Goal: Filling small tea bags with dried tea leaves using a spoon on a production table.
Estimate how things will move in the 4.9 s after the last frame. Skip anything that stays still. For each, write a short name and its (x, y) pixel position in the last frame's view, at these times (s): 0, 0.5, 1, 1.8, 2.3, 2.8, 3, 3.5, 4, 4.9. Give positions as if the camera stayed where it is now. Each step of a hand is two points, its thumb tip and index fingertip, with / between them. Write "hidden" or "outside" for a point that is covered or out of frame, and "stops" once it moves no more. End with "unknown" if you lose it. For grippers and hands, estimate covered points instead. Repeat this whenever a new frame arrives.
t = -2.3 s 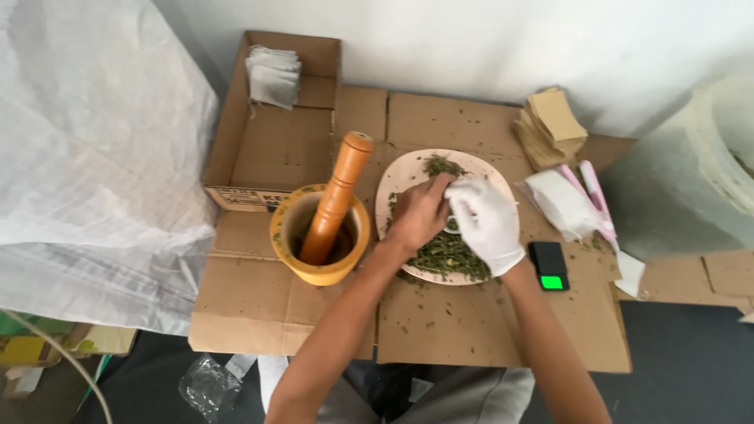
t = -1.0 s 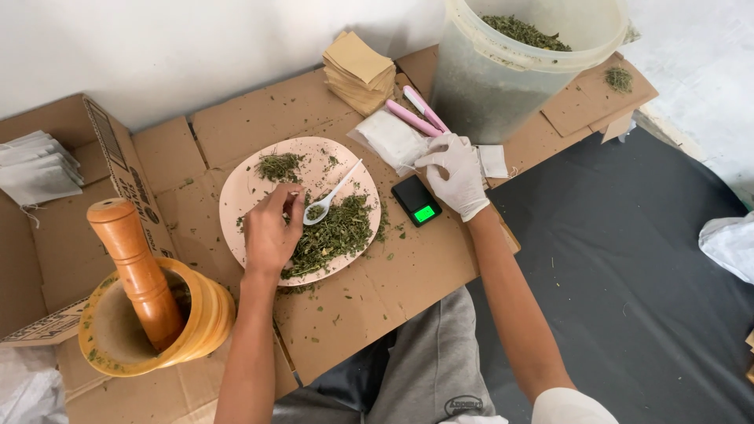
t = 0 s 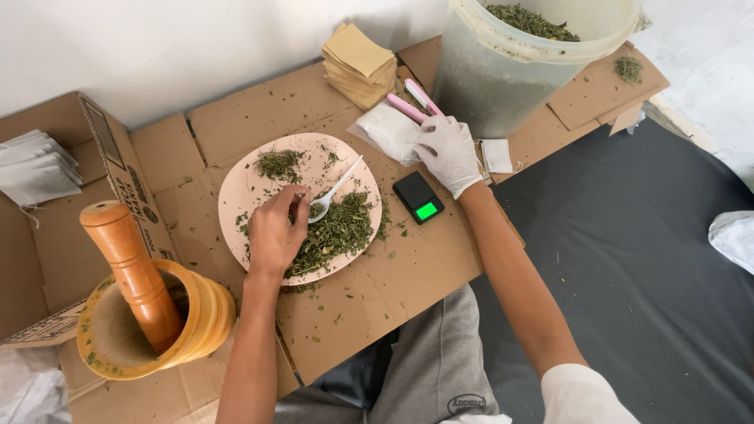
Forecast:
white drawstring tea bag: hidden (422, 144) (359, 163) (284, 189) (280, 191) (282, 186) (279, 191) (280, 196) (281, 195) (289, 188)
left hand: (301, 197)/(306, 198) (300, 195)/(305, 196) (309, 193)/(293, 166) (293, 190)/(285, 191) (283, 187)/(300, 182) (274, 187)/(289, 213) (282, 190)/(290, 202) (289, 190)/(287, 190) (268, 187)/(283, 190) (281, 189)/(290, 186)
right hand: (417, 149)/(418, 145) (447, 134)/(437, 134) (372, 158)/(376, 163) (288, 194)/(288, 184) (297, 187)/(298, 187) (290, 191)/(288, 178) (287, 192)/(284, 179) (288, 191)/(291, 185) (287, 194)/(289, 183) (292, 191)/(292, 185)

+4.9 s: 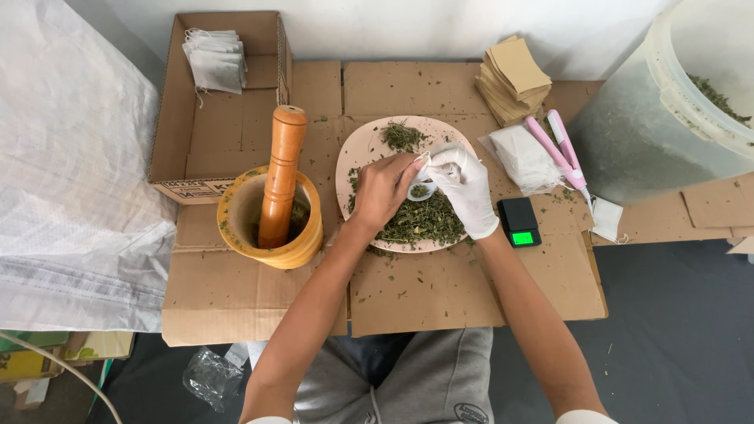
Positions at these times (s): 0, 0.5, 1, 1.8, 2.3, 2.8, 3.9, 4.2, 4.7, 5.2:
white drawstring tea bag: (424, 163) (422, 160) (423, 161) (421, 133) (426, 154) (415, 159) (408, 159) (403, 156) stops
white plastic spoon: (431, 187) (431, 187) (431, 187) (431, 187) (431, 187) (431, 187) (431, 187) (431, 187) (445, 166) (446, 169)
left hand: (418, 160)/(425, 161) (415, 163)/(423, 160) (413, 157)/(427, 156) (417, 154)/(421, 167) (407, 151)/(420, 147) (420, 156)/(404, 121) (419, 169)/(413, 143) (414, 167)/(408, 138) stops
right hand: (425, 167)/(430, 161) (418, 174)/(419, 169) (425, 171)/(422, 165) (438, 162)/(424, 154) (438, 154)/(418, 163) (442, 158)/(423, 161) (461, 143)/(444, 139) (463, 179)/(446, 162) (449, 166)/(459, 155) (484, 140)/(479, 142)

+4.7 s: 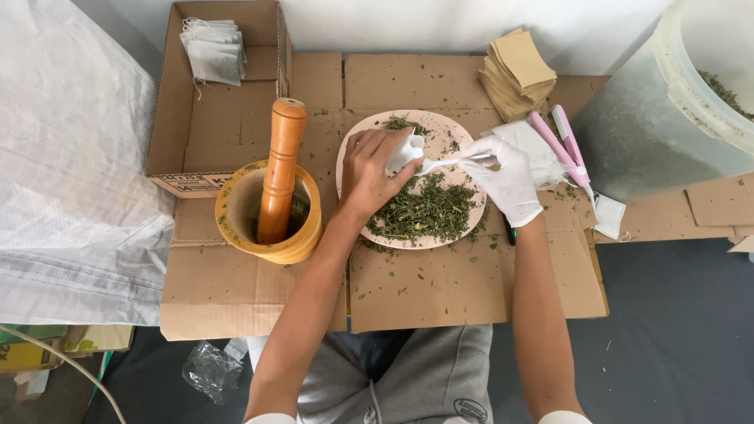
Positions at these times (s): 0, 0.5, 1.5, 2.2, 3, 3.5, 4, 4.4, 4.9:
white drawstring tea bag: (405, 152) (404, 152) (404, 150) (420, 166) (417, 163) (401, 150) (399, 147) (401, 148) (420, 167)
white plastic spoon: (449, 161) (449, 164) (437, 183) (482, 145) (456, 162) (460, 182) (480, 173) (456, 172) (489, 150)
left hand: (417, 159)/(411, 133) (416, 159)/(409, 132) (418, 157)/(407, 130) (429, 177)/(425, 144) (427, 173)/(422, 147) (415, 155)/(401, 123) (416, 154)/(399, 123) (416, 157)/(400, 122) (434, 181)/(427, 143)
right hand: (453, 161)/(463, 151) (488, 136)/(483, 138) (457, 157)/(451, 162) (532, 127)/(523, 126) (481, 160)/(474, 164) (481, 143)/(479, 147) (497, 132)/(493, 145) (476, 140)/(472, 144) (538, 124)/(531, 125)

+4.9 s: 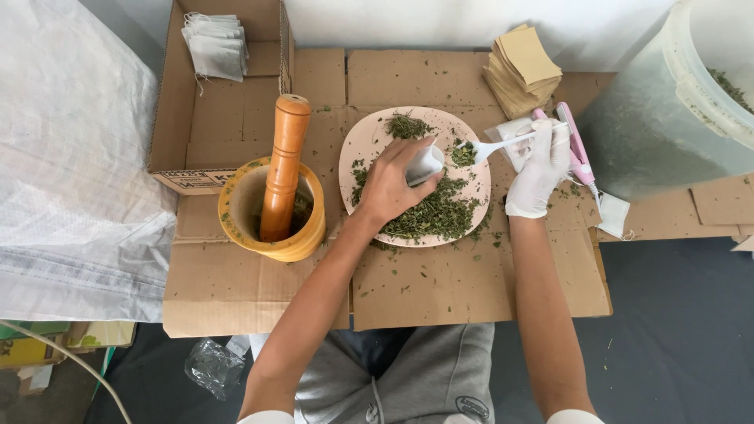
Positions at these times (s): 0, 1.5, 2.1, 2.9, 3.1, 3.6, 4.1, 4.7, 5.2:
white drawstring tea bag: (424, 164) (430, 167) (420, 159) (424, 161) (425, 163) (428, 161) (419, 152) (397, 134) (401, 137)
white plastic spoon: (495, 146) (474, 151) (486, 141) (449, 161) (458, 165) (463, 163) (451, 151) (436, 165) (425, 183)
left hand: (437, 177)/(431, 139) (420, 153)/(428, 138) (407, 143)/(414, 131) (418, 147)/(421, 141) (422, 146)/(434, 138) (439, 180)/(432, 140) (423, 162)/(419, 130) (408, 142)/(395, 108) (411, 147)/(400, 115)
right hand: (544, 120)/(536, 121) (509, 138)/(500, 145) (547, 128)/(534, 131) (432, 165)/(441, 158) (438, 160)/(446, 153) (440, 156)/(447, 149) (452, 146)/(453, 142) (462, 137)/(458, 138) (442, 156)/(438, 160)

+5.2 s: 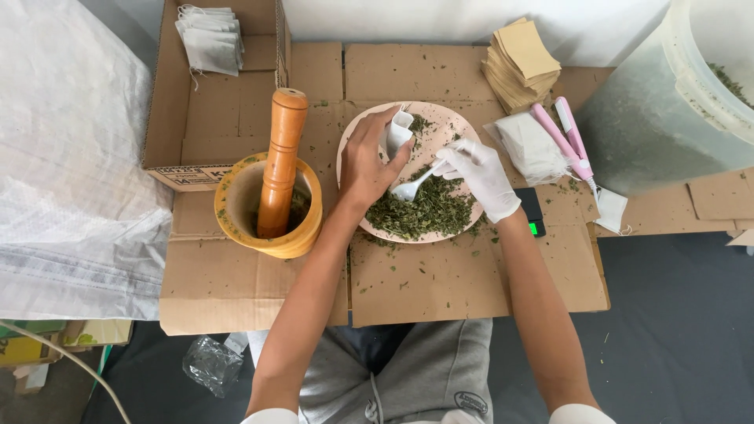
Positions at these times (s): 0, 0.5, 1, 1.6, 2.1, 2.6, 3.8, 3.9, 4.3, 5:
white drawstring tea bag: (399, 132) (408, 144) (424, 165) (416, 152) (405, 142) (403, 142) (429, 172) (429, 171) (430, 170) (419, 159)
white plastic spoon: (423, 178) (466, 148) (475, 142) (474, 146) (470, 159) (447, 174) (478, 150) (478, 151) (473, 157) (481, 156)
left hand: (409, 142)/(397, 109) (418, 158)/(414, 120) (432, 174)/(433, 143) (421, 163)/(418, 130) (413, 151)/(405, 114) (415, 152)/(405, 114) (436, 179)/(439, 145) (436, 179)/(439, 146) (434, 179)/(437, 144) (427, 164)/(423, 126)
right hand: (440, 150)/(436, 155) (501, 120)/(501, 123) (540, 119)/(529, 122) (519, 137)/(517, 136) (502, 119)/(495, 124) (460, 137)/(457, 141) (536, 127)/(522, 127) (525, 130)/(514, 132) (506, 145)/(501, 150) (524, 113)/(523, 109)

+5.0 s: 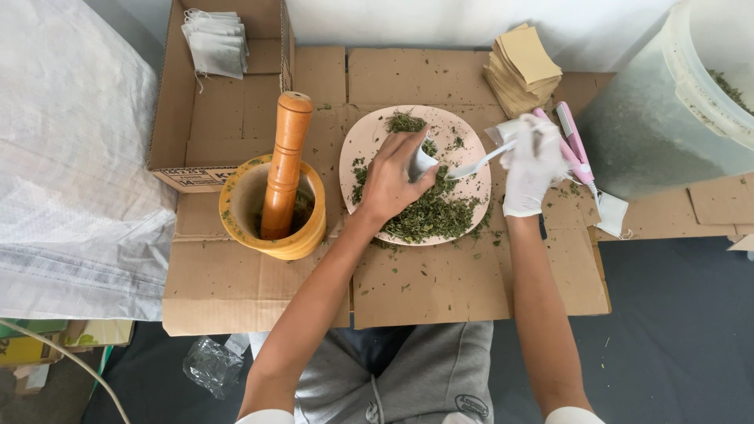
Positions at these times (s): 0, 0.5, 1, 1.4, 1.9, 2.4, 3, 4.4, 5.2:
white drawstring tea bag: (422, 163) (423, 162) (429, 154) (441, 153) (439, 158) (446, 146) (443, 148) (438, 158) (447, 146)
white plastic spoon: (483, 160) (451, 188) stops
left hand: (430, 168)/(426, 131) (434, 167)/(427, 130) (440, 161)/(429, 127) (425, 148)/(432, 150) (423, 146)/(432, 147) (436, 159)/(432, 142) (445, 168)/(444, 152) (439, 163)/(430, 173) (432, 160)/(431, 169)
right hand: (525, 119)/(524, 114) (463, 143)/(474, 130) (454, 149)/(460, 144) (454, 146)/(465, 122) (447, 157)/(449, 153) (453, 148)/(452, 139) (451, 150)/(444, 145) (454, 152)/(462, 148) (452, 149)/(469, 117)

